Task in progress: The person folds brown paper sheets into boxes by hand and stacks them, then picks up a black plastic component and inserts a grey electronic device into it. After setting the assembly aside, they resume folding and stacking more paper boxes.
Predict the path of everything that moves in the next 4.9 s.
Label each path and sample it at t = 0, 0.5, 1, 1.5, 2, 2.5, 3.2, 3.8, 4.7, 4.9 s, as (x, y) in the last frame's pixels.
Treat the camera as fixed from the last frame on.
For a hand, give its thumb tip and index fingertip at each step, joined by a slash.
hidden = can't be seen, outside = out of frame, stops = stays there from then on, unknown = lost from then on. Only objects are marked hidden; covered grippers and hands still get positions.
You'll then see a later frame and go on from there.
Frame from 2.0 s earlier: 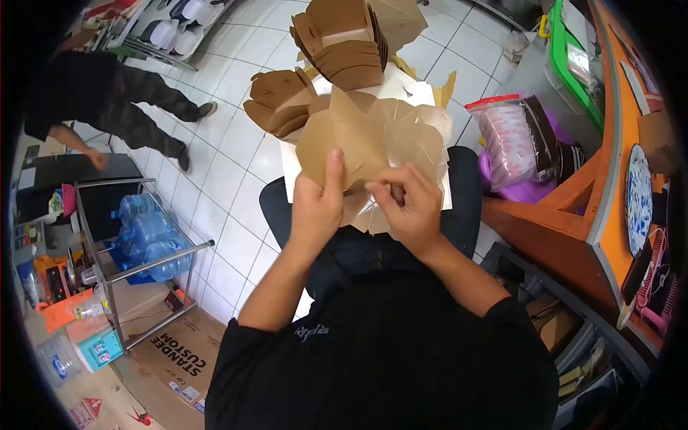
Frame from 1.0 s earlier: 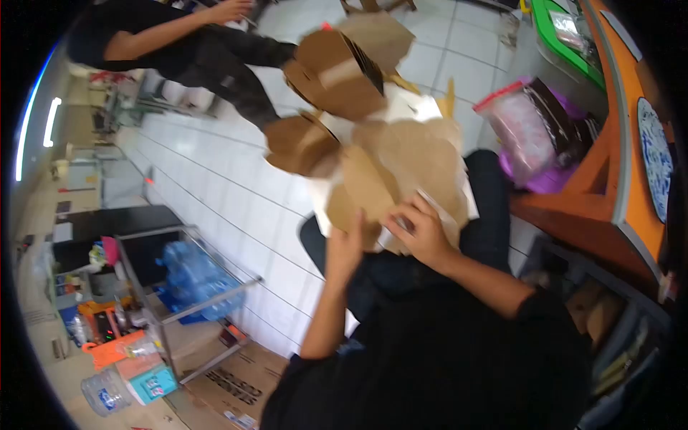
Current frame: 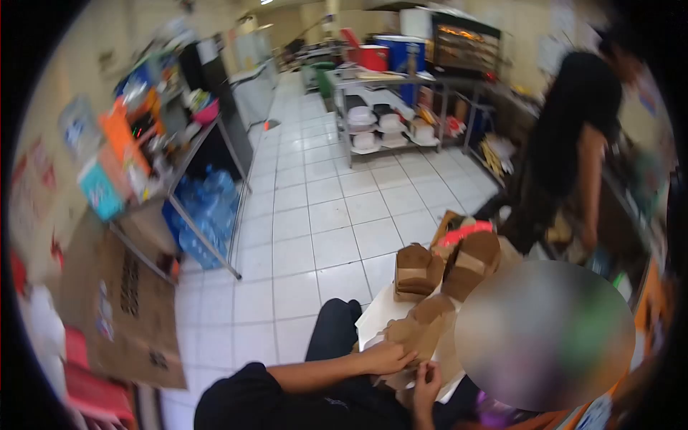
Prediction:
brown paper box: (417, 346) (420, 339) (410, 338) (419, 340) (423, 346) (417, 351) (411, 355) (406, 368) (411, 360) (420, 354)
left hand: (416, 355)/(402, 358) (410, 356)/(409, 349) (410, 354)/(409, 355) (416, 352)/(416, 352) (419, 359)/(422, 356) (414, 373)/(419, 365) (411, 361)/(412, 357) (417, 358)/(418, 355) (430, 351)/(427, 343) (435, 368)/(432, 355)
right hand: (421, 364)/(420, 365) (415, 357)/(418, 352) (416, 360)/(418, 359) (420, 358)/(421, 364) (429, 362)/(438, 361) (441, 351)/(455, 332) (436, 348)/(434, 340) (433, 364)/(434, 351) (388, 382)/(439, 353) (407, 368)/(455, 343)

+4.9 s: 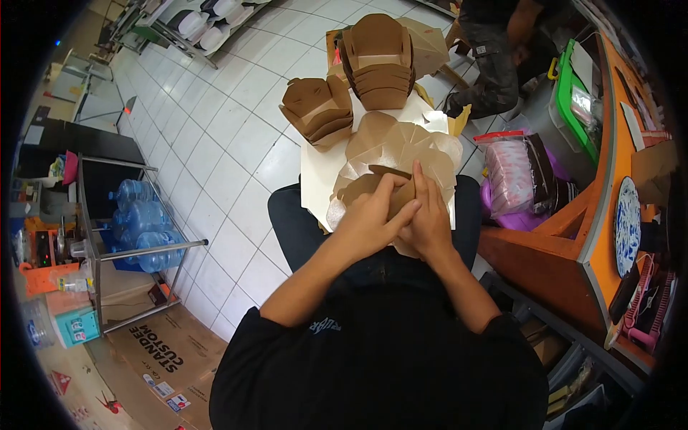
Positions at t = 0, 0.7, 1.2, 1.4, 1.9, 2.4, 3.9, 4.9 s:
brown paper box: (385, 199) (393, 189) (323, 149) (312, 45) (299, 87) (308, 94) (303, 98) (305, 109)
left hand: (412, 209)/(400, 193) (409, 237)/(365, 154) (342, 186)/(285, 113) (255, 121)/(216, 95) (304, 135)/(305, 127) (303, 145)/(299, 134) (267, 93)/(272, 87) (279, 130)/(280, 94)
right hand: (385, 220)/(419, 162) (385, 241)/(422, 177) (354, 182)/(343, 166) (348, 97)/(343, 75) (306, 72)/(296, 48) (337, 108)/(331, 100) (319, 82)/(320, 79) (322, 94)/(325, 79)

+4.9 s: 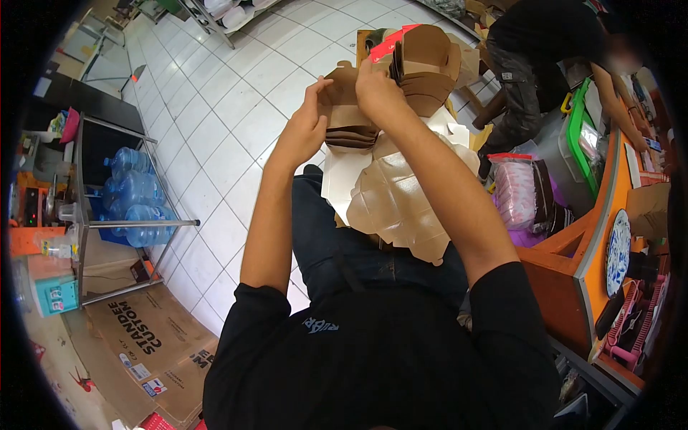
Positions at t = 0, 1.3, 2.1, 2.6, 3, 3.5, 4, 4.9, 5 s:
brown paper sheet folded into a box: (400, 200) (415, 191) (469, 198) (455, 216) (446, 232) (432, 167) (440, 164) (418, 203) (422, 200)
left hand: (319, 115)/(327, 79) (348, 114)/(318, 74) (402, 198)/(422, 172) (401, 224)/(416, 202) (380, 183)/(427, 204) (424, 179)/(420, 178) (417, 178)/(418, 171) (397, 208)/(406, 200) (403, 199)/(410, 194)
right hand: (364, 89)/(368, 74) (402, 250)/(408, 205) (442, 196)/(462, 141) (431, 202)/(435, 167) (433, 223)/(427, 207) (436, 200)/(442, 204) (438, 179)/(464, 162) (438, 194)/(432, 175) (441, 192)/(436, 173)

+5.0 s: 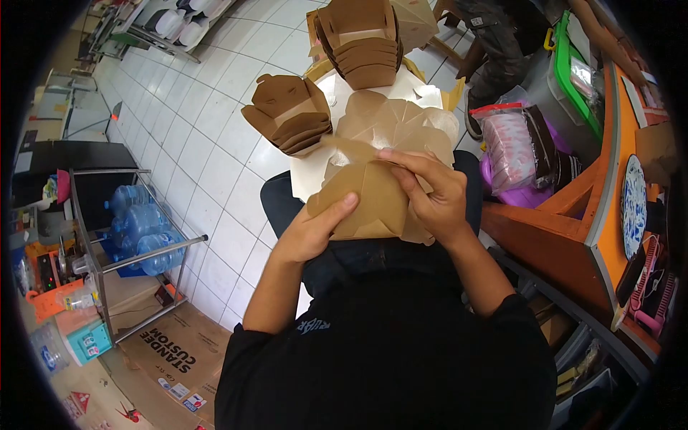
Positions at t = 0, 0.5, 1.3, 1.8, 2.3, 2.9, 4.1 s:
brown paper sheet folded into a box: (363, 196) (365, 192) (369, 207) (380, 250) (353, 231) (365, 243) (370, 191)
left hand: (351, 194)/(367, 183) (361, 178)/(368, 163) (293, 172)/(371, 167) (353, 283)/(373, 267) (365, 262)/(367, 211) (327, 277)/(365, 246) (374, 197)/(379, 198)
right hand: (395, 177)/(383, 157) (402, 187)/(388, 166) (378, 268)/(374, 261) (408, 222)/(418, 190) (378, 249)/(382, 215) (379, 255)/(373, 221) (392, 215)/(403, 221)

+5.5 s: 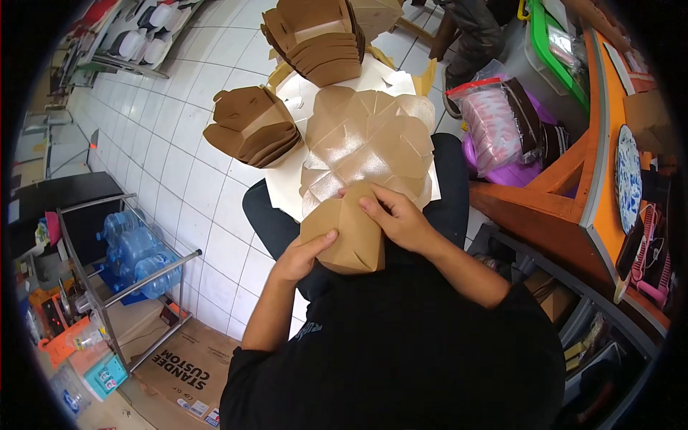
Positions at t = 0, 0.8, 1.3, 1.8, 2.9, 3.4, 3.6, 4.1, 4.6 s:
brown paper sheet folded into a box: (346, 231) (348, 247) (350, 241) (345, 218) (240, 99) (237, 117) (236, 114) (233, 122) (237, 117)
left hand: (330, 231)/(340, 215) (345, 230)/(352, 219) (338, 219)/(334, 211) (347, 233)/(337, 202) (275, 172)/(268, 162) (232, 177)/(198, 156) (250, 168)/(203, 133) (246, 147)/(220, 114) (260, 145)/(216, 133)
right hand: (361, 203)/(345, 188) (369, 255)/(359, 213) (352, 270)/(356, 210) (351, 246)/(349, 190) (223, 146)/(256, 81) (244, 166)/(254, 111) (249, 155)/(263, 102) (243, 92)/(245, 89) (249, 95)/(252, 87)

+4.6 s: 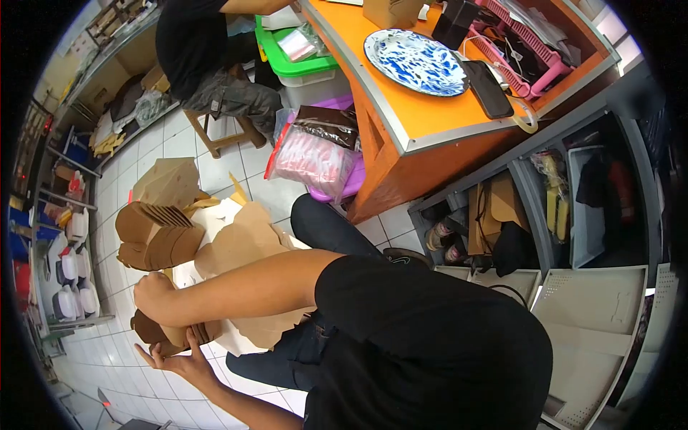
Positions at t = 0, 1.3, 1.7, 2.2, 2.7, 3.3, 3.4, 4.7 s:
black plastic component: (456, 21) (456, 21) (456, 21) (456, 21) (456, 21) (464, 8) outside (271, 297)
left hand: (183, 330)/(153, 342) (156, 343)/(146, 337) (172, 351)/(152, 341) (177, 341)/(153, 338) (183, 366)/(171, 377) (187, 394)/(176, 407) (183, 405)/(174, 414) (285, 313)/(237, 325)
right hand: (157, 304)/(154, 298) (168, 316)/(164, 309) (168, 309)/(161, 300) (162, 328)/(147, 301) outside (453, 3)/(485, 7) outside (256, 268)/(247, 288)

